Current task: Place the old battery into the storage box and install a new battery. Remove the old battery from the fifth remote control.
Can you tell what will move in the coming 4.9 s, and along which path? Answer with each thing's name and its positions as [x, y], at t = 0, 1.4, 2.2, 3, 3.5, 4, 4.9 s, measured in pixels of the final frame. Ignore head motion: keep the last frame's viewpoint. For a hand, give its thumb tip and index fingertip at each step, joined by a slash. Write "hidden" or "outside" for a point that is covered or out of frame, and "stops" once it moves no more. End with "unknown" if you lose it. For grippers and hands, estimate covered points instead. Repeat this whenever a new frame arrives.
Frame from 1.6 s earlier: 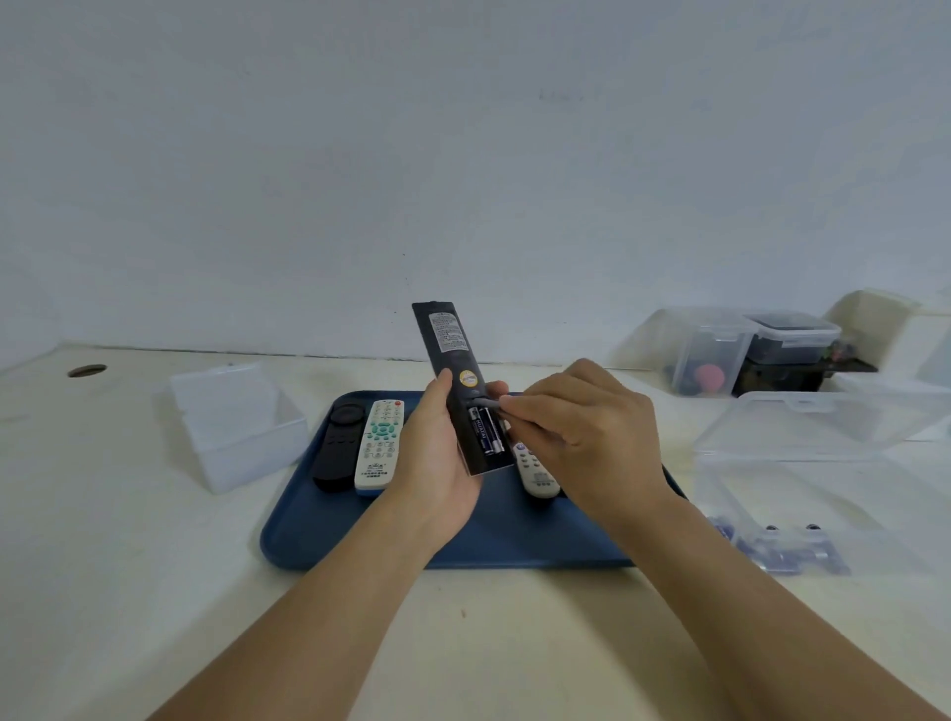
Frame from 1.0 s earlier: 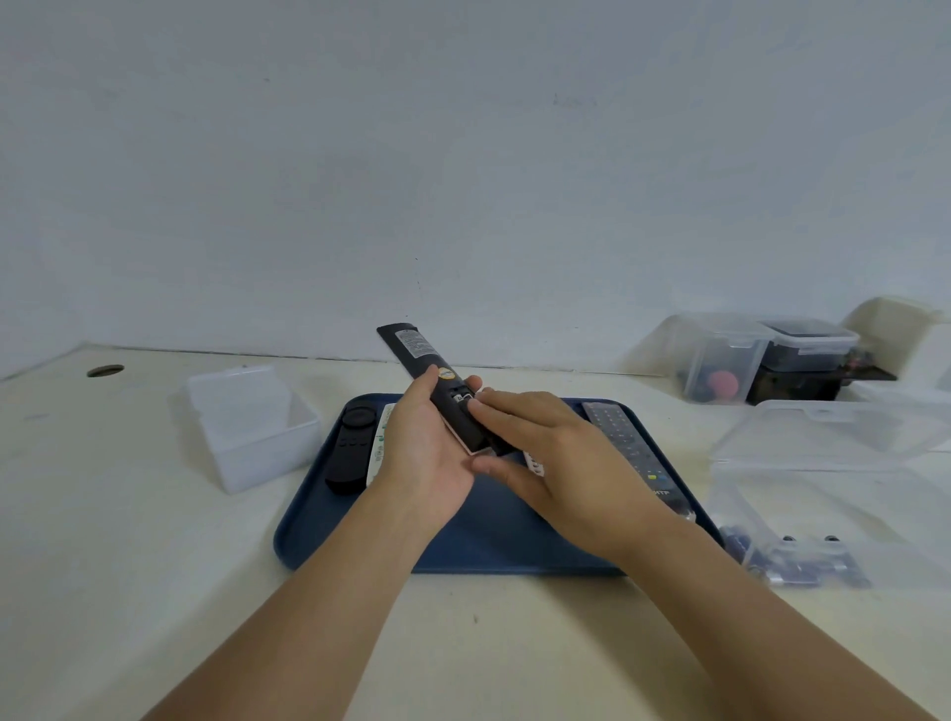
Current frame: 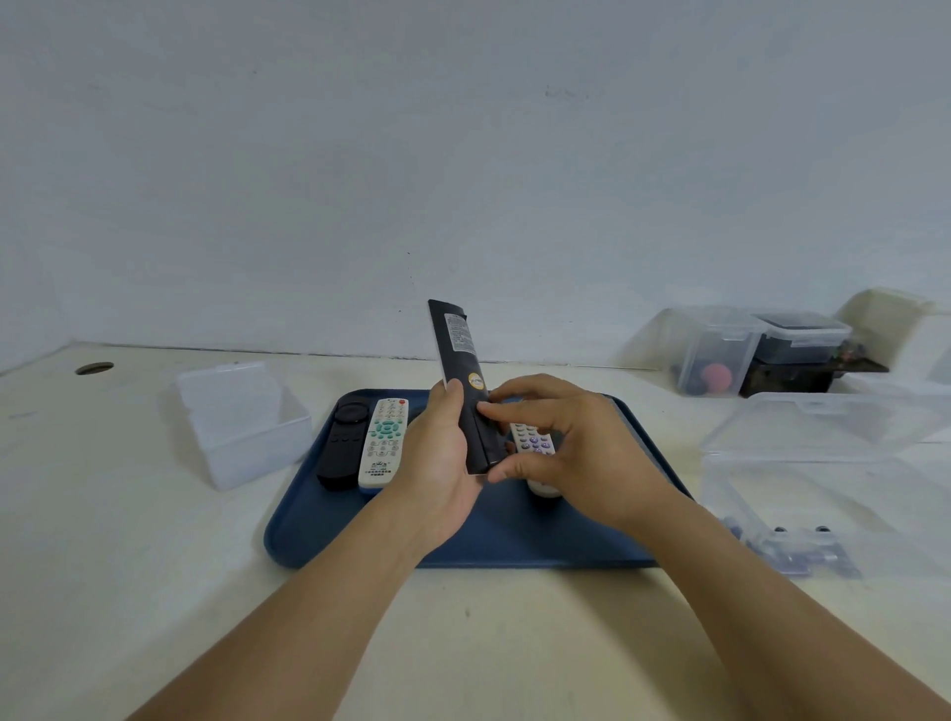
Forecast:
white remote with black back and colorful buttons: [465, 385] [438, 379] [485, 409] [493, 454] [526, 482] stops
small black battery cover: [492, 437] [474, 425] hidden hidden hidden hidden hidden
slim black remote: hidden hidden [424, 426] [424, 426] [445, 402] [466, 378] [488, 398]
long black battery cover: hidden hidden hidden hidden hidden [470, 344] [488, 358]
left hand: [455, 384]/[490, 382] [442, 371]/[462, 370] [516, 430]/[498, 401] [453, 466]/[421, 447] [445, 446]/[440, 436] [464, 377]/[477, 372] [496, 384]/[513, 383]
right hand: [487, 471]/[478, 404] [477, 455]/[474, 408] [475, 499]/[468, 403] [485, 517]/[476, 446] [486, 518]/[477, 449] [515, 380]/[504, 392] [497, 419]/[492, 445]

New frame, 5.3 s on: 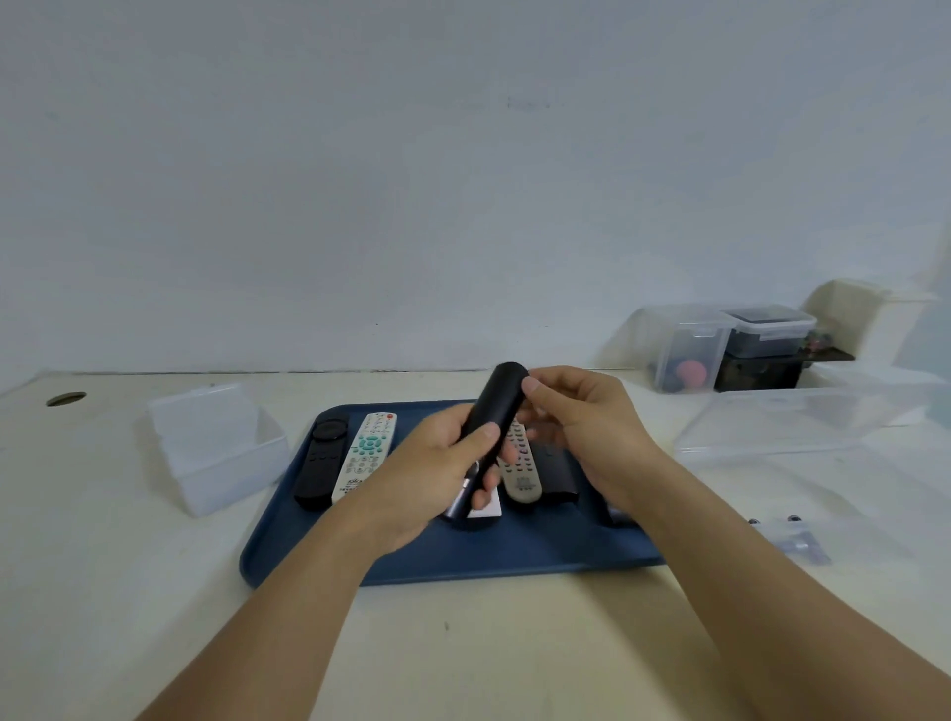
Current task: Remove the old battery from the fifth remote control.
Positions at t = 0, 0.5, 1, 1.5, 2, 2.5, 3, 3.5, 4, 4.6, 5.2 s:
slim black remote: [484, 439] [491, 433] [451, 431] [479, 440] [497, 431] [494, 432] [487, 429] [480, 427] [483, 417] [482, 420] [486, 413]
long black battery cover: [499, 401] [517, 411] [529, 431] [527, 450] stops
purple battery: hidden hidden [459, 376] [501, 382] [507, 403] [504, 403] [498, 406] hidden hidden hidden hidden
purple battery: hidden hidden [470, 377] [510, 387] [517, 406] [515, 404] [507, 407] hidden hidden hidden hidden
left hand: [494, 428]/[513, 431] [514, 432]/[506, 437] [455, 398]/[484, 410] [495, 393]/[517, 414] [519, 416]/[524, 426] [516, 417]/[521, 423] [507, 416]/[509, 429] [501, 407]/[497, 434] stops
right hand: [527, 383]/[516, 387] [520, 387]/[524, 378] [540, 431]/[549, 406] [517, 372]/[528, 365] [524, 369]/[524, 364] [522, 373]/[521, 362] [512, 384]/[505, 382] [507, 377]/[504, 377] [497, 385]/[502, 371] [509, 374]/[508, 367] [511, 376]/[503, 366]

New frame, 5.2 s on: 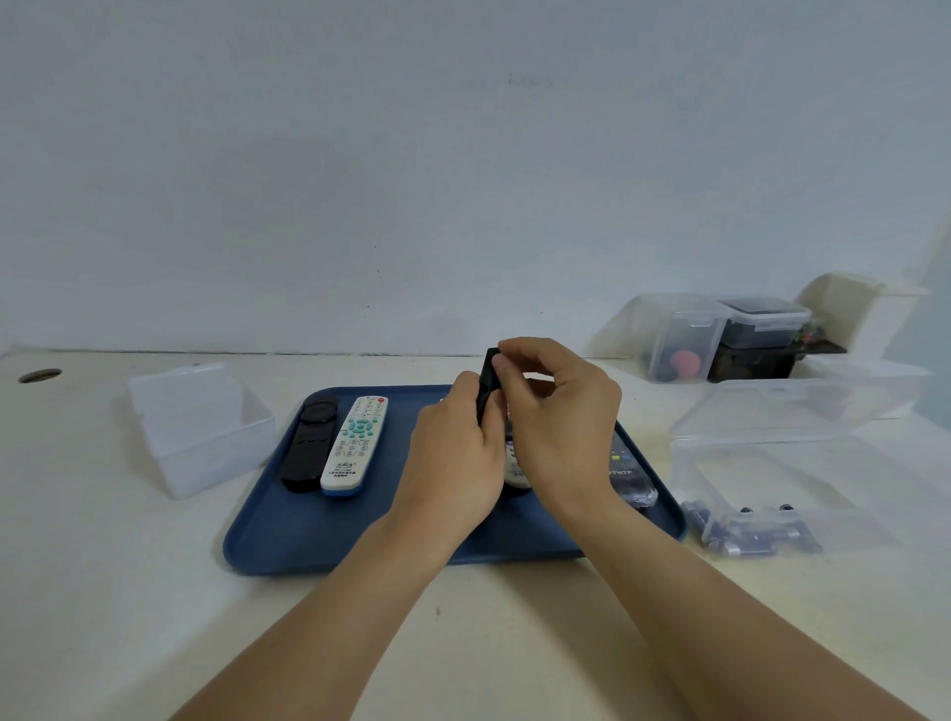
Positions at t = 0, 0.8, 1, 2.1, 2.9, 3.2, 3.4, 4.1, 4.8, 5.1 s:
slim black remote: [484, 394] [481, 403] [482, 403] [440, 449] [440, 366] [435, 367] [429, 368] [399, 345] [459, 388] [478, 413]
purple battery: hidden hidden hidden [491, 407] hidden hidden hidden [455, 369] hidden hidden
left hand: [499, 385]/[496, 416] [491, 397]/[487, 427] [491, 396]/[492, 425] [461, 360]/[502, 424] [429, 353]/[477, 351] [435, 357]/[473, 355] [436, 361]/[474, 363] [434, 351]/[429, 318] [495, 383]/[483, 362] [499, 409]/[500, 381]
right hand: [508, 359]/[500, 348] [501, 361]/[490, 351] [503, 359]/[496, 352] [487, 364]/[487, 387] [458, 394]/[467, 393] [464, 393]/[465, 396] [458, 394]/[452, 397] [493, 363]/[512, 353] [499, 381]/[517, 379] [505, 393]/[505, 394]

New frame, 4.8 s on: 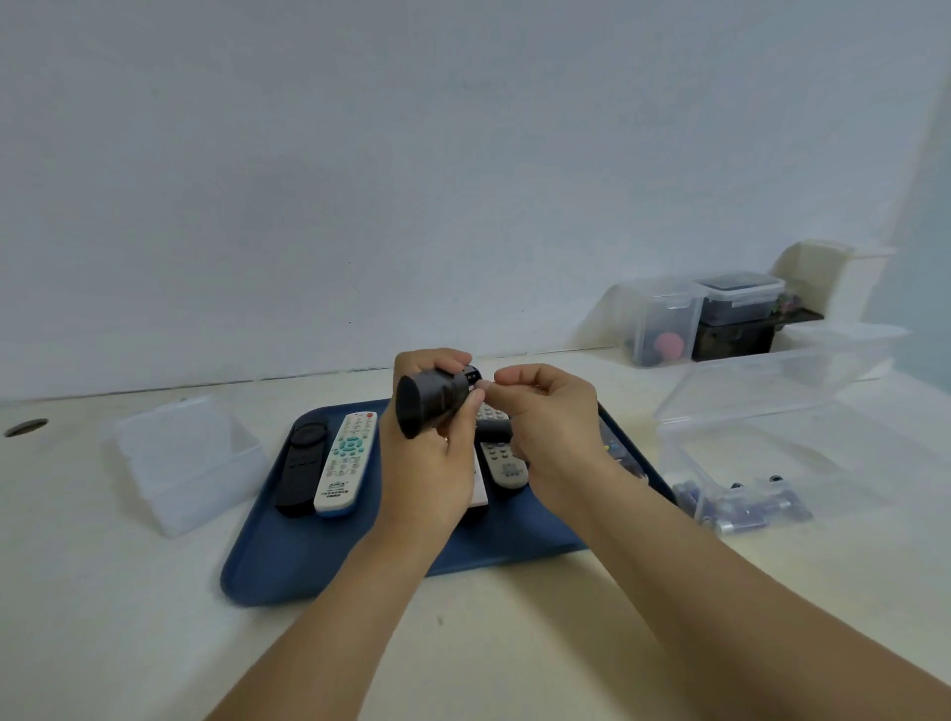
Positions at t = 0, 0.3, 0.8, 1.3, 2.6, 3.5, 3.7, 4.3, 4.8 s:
slim black remote: [438, 397] [461, 419] [470, 431] [466, 424] [400, 386] [376, 400] [363, 389] [389, 404] [412, 421]
left hand: [474, 388]/[459, 369] [482, 413]/[477, 386] [491, 419]/[487, 392] [484, 417]/[482, 391] [362, 339]/[427, 375] [326, 359]/[390, 392] [322, 360]/[385, 391] [355, 369]/[414, 405] [356, 365]/[415, 404]
right hand: [480, 385]/[498, 381] [488, 396]/[488, 397] [480, 405]/[479, 399] [481, 402]/[483, 397] [426, 420]/[426, 416] [410, 423]/[404, 422] [409, 425]/[398, 423] [421, 439]/[410, 439] [454, 415]/[443, 391]

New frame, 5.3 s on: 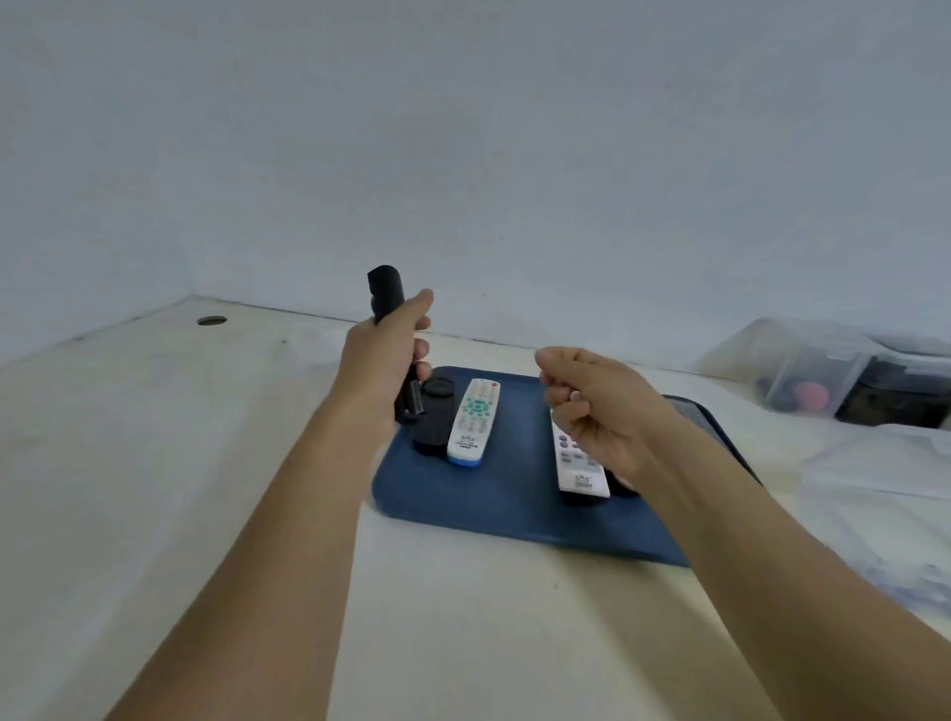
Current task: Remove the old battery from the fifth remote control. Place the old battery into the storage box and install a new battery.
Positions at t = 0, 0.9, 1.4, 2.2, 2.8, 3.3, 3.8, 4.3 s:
slim black remote: [395, 342] [275, 348] [779, 463] [796, 508] [802, 510] [812, 516] [739, 444] [566, 381]
purple battery: hidden hidden hidden hidden hidden hidden [872, 466] [606, 413]
clear hinged box of batteries: [884, 528] [884, 528] [884, 528] [884, 528] outside outside outside outside
left hand: [430, 293]/[429, 324] [318, 336]/[293, 339] [865, 483]/[808, 466] [849, 528]/[815, 506] [848, 520]/[812, 505] [880, 531]/[817, 509] [732, 395]/[787, 427] [561, 367]/[588, 356]
right hand: [536, 362]/[544, 363] [476, 361]/[474, 374] outside [949, 593]/[933, 578] [946, 623]/[922, 600] outside/[928, 575] [887, 496]/[853, 494] [628, 418]/[622, 439]

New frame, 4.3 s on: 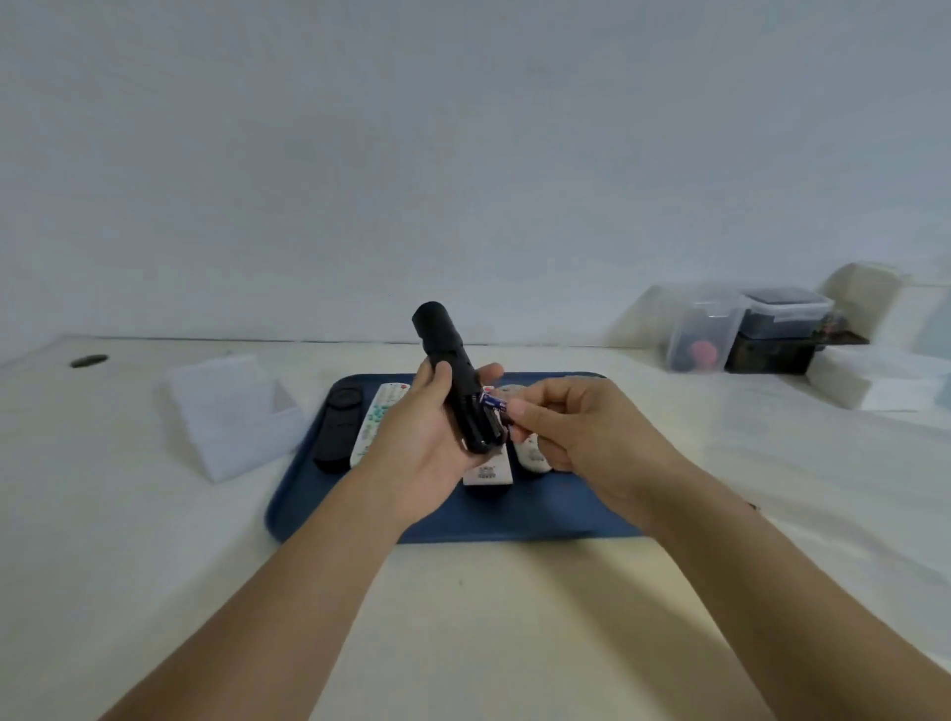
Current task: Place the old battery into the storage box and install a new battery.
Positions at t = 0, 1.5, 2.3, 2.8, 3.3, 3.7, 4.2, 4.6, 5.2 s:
slim black remote: [458, 376] [481, 374] [455, 360] [455, 358] [457, 356] [474, 361] [452, 357] [436, 354] [430, 351]
long black battery cover: [531, 417] [531, 417] [531, 417] [531, 417] [531, 417] [531, 417] [531, 417] [542, 418] [496, 374]
purple battery: [495, 403] [480, 414] [470, 409] [462, 387] [468, 388] [480, 399] [459, 384] [437, 391] [456, 390]
purple battery: hidden hidden [546, 363] [511, 377] [484, 402] [493, 409] [470, 383] [449, 391] [466, 386]
left hand: [449, 362]/[477, 347] [484, 380]/[513, 371] [465, 369]/[477, 354] [478, 388]/[477, 347] [476, 375]/[482, 344] [492, 387]/[504, 352] [482, 396]/[474, 344] [427, 349]/[453, 352] [444, 370]/[444, 330]
right hand: [515, 405]/[512, 426] [503, 374]/[508, 366] [541, 366]/[530, 349] [525, 381]/[508, 359] [489, 409]/[489, 412] [503, 406]/[495, 397] [547, 400]/[547, 372] [550, 431]/[538, 401] [495, 396]/[500, 361]

